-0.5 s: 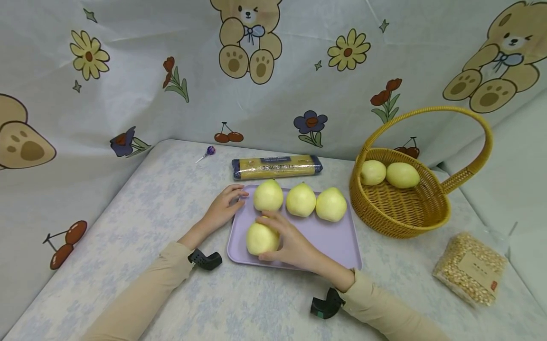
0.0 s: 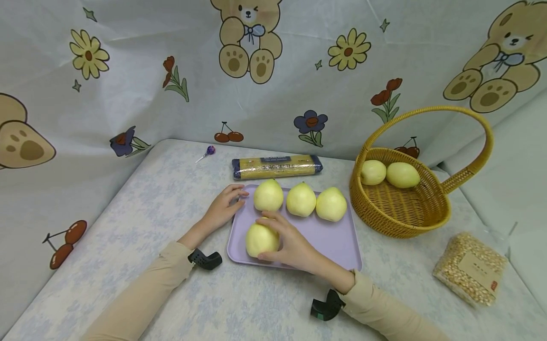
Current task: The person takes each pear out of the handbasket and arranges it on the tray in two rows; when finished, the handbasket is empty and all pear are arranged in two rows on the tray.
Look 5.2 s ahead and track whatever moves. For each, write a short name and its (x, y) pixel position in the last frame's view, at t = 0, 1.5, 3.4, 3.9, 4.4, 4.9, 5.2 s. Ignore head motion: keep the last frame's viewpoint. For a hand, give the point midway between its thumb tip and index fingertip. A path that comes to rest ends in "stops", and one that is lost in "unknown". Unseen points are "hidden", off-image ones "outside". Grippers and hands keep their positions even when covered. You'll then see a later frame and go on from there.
right hand: (260, 239) (330, 169) (383, 154) (376, 164) (373, 168) stops

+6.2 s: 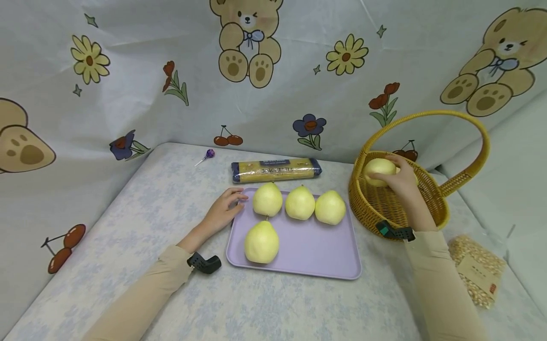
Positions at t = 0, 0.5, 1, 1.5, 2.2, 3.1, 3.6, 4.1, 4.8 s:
pale yellow pear: (379, 172) (386, 175) (381, 180) (349, 195) (315, 222) (301, 246) stops
right hand: (383, 162) (390, 166) (385, 173) (352, 190) (316, 220) (299, 247) stops

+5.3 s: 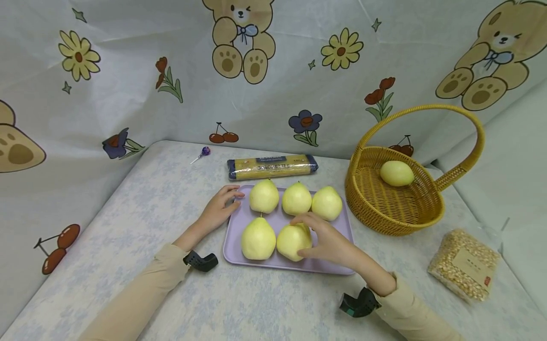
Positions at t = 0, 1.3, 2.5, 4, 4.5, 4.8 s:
pale yellow pear: (397, 173) (397, 173) (397, 173) (382, 174) (379, 172) (376, 172)
right hand: (297, 240) (353, 167) (409, 152) (388, 165) (398, 163) (388, 164)

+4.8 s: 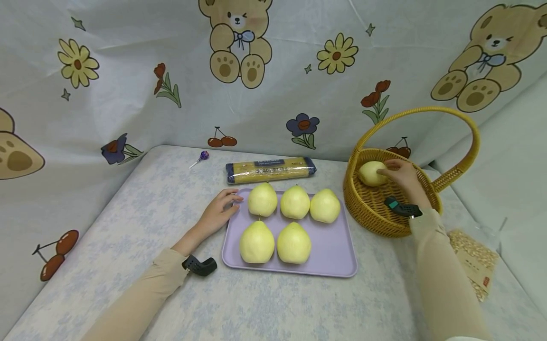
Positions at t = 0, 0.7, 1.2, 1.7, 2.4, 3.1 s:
pale yellow pear: (373, 173) (373, 176) (374, 174) (385, 175) (362, 201) (335, 245)
right hand: (385, 165) (374, 173) (377, 167) (388, 165) (364, 196) (334, 239)

